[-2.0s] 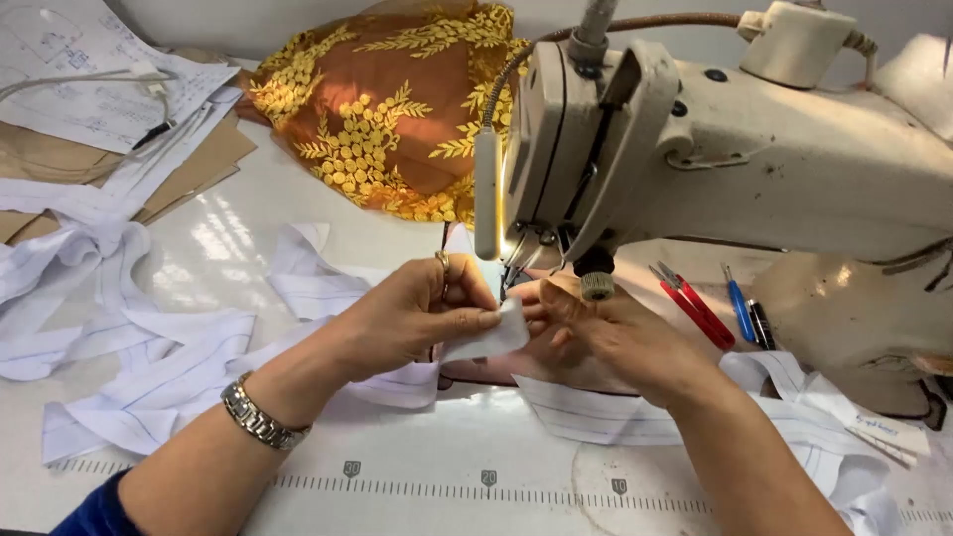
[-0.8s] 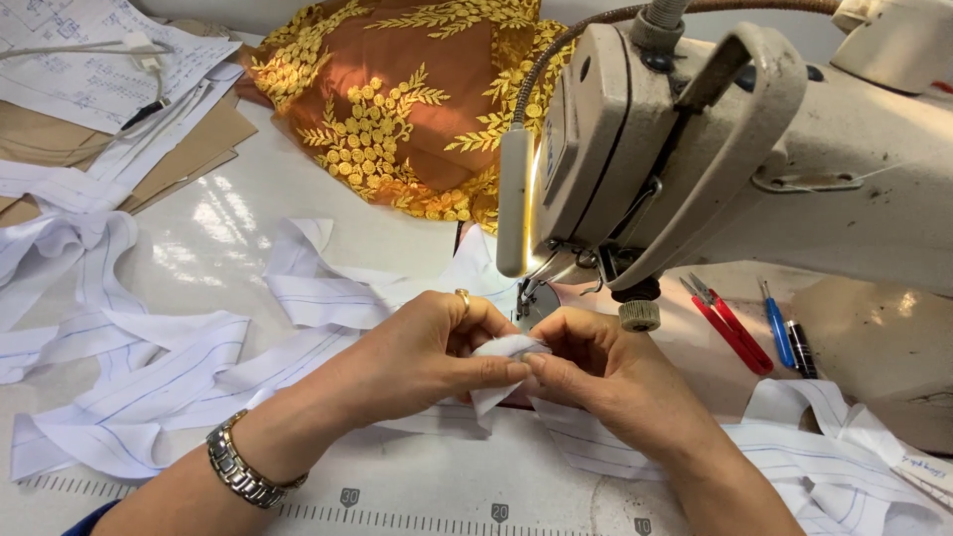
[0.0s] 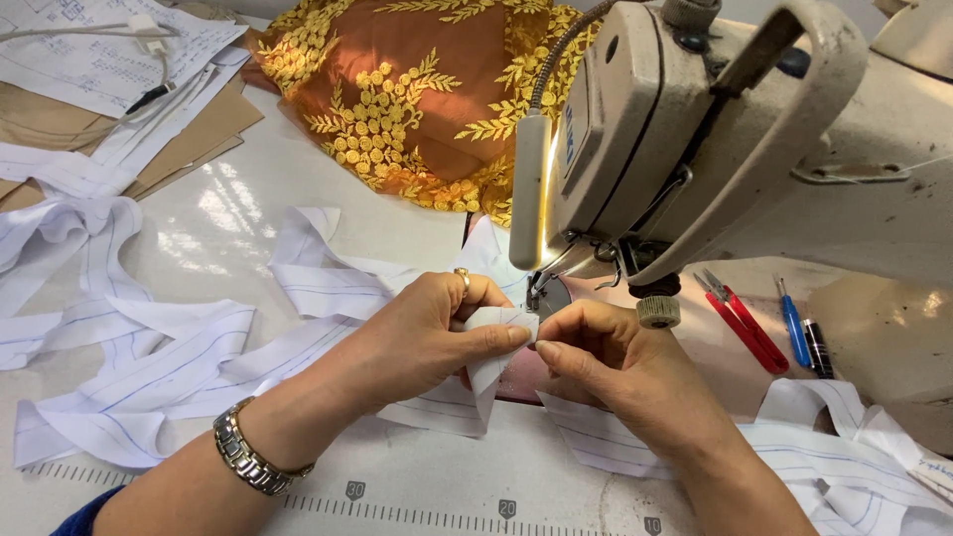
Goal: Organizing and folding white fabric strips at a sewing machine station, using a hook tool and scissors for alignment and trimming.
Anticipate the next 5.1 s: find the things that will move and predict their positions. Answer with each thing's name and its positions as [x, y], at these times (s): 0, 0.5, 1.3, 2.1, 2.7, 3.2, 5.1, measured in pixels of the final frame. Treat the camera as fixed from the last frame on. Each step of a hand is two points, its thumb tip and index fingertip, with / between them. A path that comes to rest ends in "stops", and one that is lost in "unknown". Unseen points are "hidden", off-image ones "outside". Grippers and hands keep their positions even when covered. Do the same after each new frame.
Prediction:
white fabric strip with blue lines: [484, 378] [484, 379] [484, 378] [479, 380] [481, 382] [486, 394] [461, 406]
left hand: [529, 329]/[512, 346] [530, 329]/[501, 353] [530, 334]/[467, 344] [527, 334]/[466, 341] [530, 334]/[475, 352] [536, 341]/[478, 361] unknown

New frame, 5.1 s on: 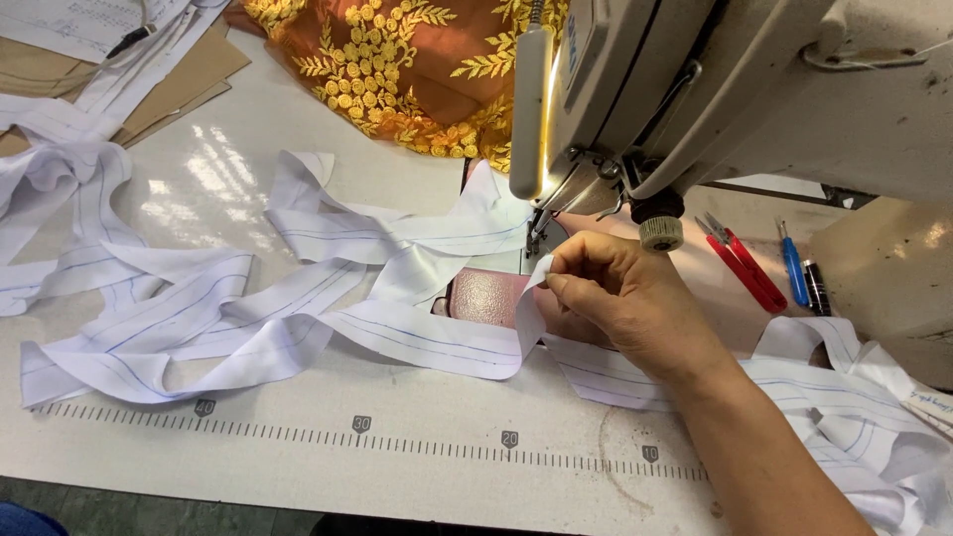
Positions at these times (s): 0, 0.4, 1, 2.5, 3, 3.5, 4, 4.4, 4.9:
white fabric strip with blue lines: [462, 348] [460, 346] [466, 359] [468, 330] stops

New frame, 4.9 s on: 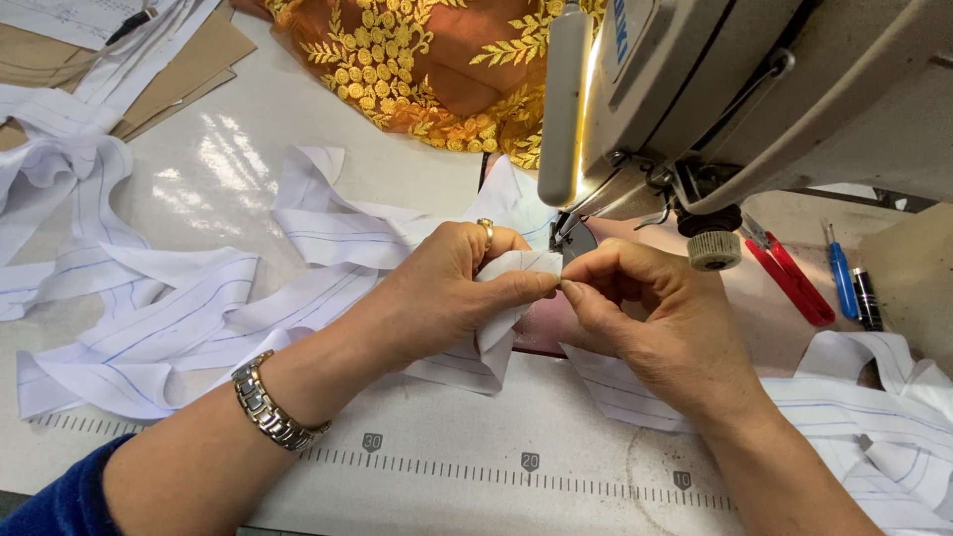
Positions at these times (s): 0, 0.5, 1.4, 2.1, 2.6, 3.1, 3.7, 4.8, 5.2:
white fabric strip with blue lines: [493, 339] [510, 342] [511, 336] [500, 343] [480, 353] [474, 358] [472, 359] [482, 358] [489, 357]
left hand: [560, 277]/[511, 305] [557, 281]/[538, 305] [555, 278]/[536, 303] [555, 280]/[535, 303] [553, 280]/[539, 297] [549, 288]/[528, 306] [549, 283]/[536, 294] [556, 284]/[541, 289] [557, 286]/[544, 292]

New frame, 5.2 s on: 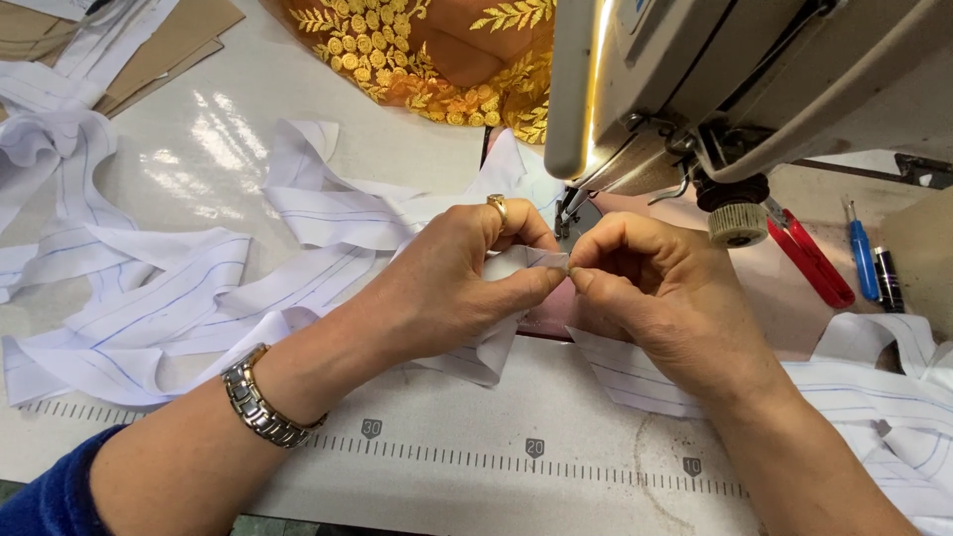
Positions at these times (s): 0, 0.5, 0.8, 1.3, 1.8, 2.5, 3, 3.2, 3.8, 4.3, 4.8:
white fabric strip with blue lines: [491, 345] [492, 347] [492, 347] [489, 352] [486, 356] [487, 349] [487, 350] [484, 340] [471, 339] [457, 344] [453, 345]
left hand: [563, 271]/[550, 277] [558, 276]/[554, 281] [566, 276]/[553, 284] [547, 282]/[540, 294] [541, 293]/[538, 300] [549, 283]/[537, 299] [558, 280]/[537, 301] [567, 264]/[545, 297] [555, 269]/[515, 283] [557, 268]/[491, 289] [553, 267]/[486, 286]
right hand: [572, 273]/[580, 277] [577, 277]/[582, 273] [575, 277]/[580, 275] [574, 284]/[575, 281] [587, 279]/[588, 277] [571, 284]/[562, 288] [571, 288]/[569, 292] [586, 272]/[582, 277] [582, 269]/[584, 273] [571, 274]/[570, 279] [567, 274]/[562, 283]

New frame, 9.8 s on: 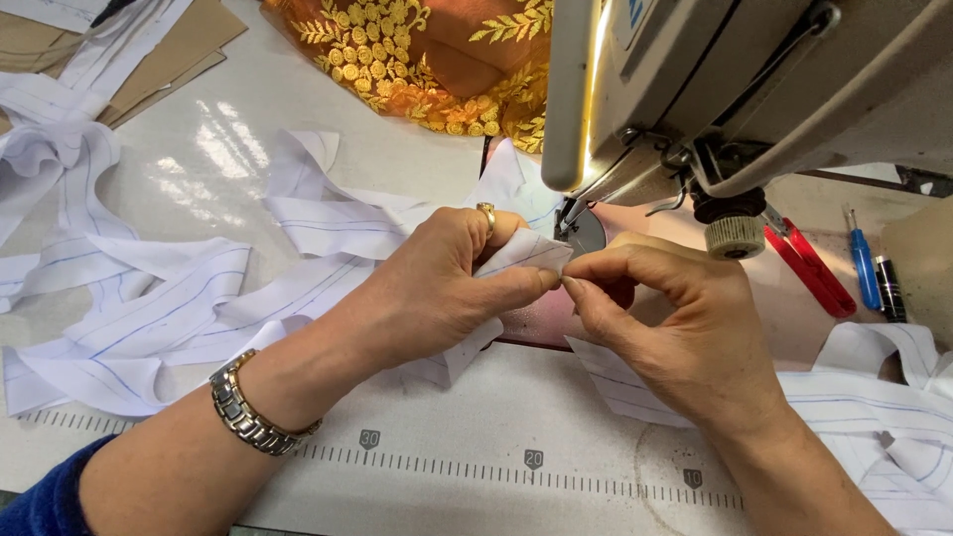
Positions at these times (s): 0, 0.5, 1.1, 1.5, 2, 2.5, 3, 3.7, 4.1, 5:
white fabric strip with blue lines: [465, 348] [485, 349] [489, 348] [488, 347] [482, 335] [510, 346] [487, 368] [470, 364] [481, 362] [485, 362]
blue-handled hook tool: [864, 264] [864, 264] [864, 264] [864, 264] [864, 264] [849, 236] [791, 319] [610, 299] [609, 295] [623, 321]
left hand: [548, 278]/[483, 287] [555, 277]/[539, 289] [557, 276]/[541, 292] [555, 271]/[543, 289] [544, 267]/[533, 285] [554, 273]/[531, 296] [542, 252]/[528, 270] [535, 241]/[530, 252] [540, 245]/[537, 253] [544, 254]/[545, 262]
right hand: [571, 281]/[568, 300] [572, 284]/[580, 300] [565, 284]/[572, 298] [570, 281]/[571, 295] [620, 267]/[613, 284] [858, 250]/[853, 223] [758, 312]/[746, 287] [574, 280]/[560, 263] [576, 277]/[558, 259] [570, 278]/[550, 259]

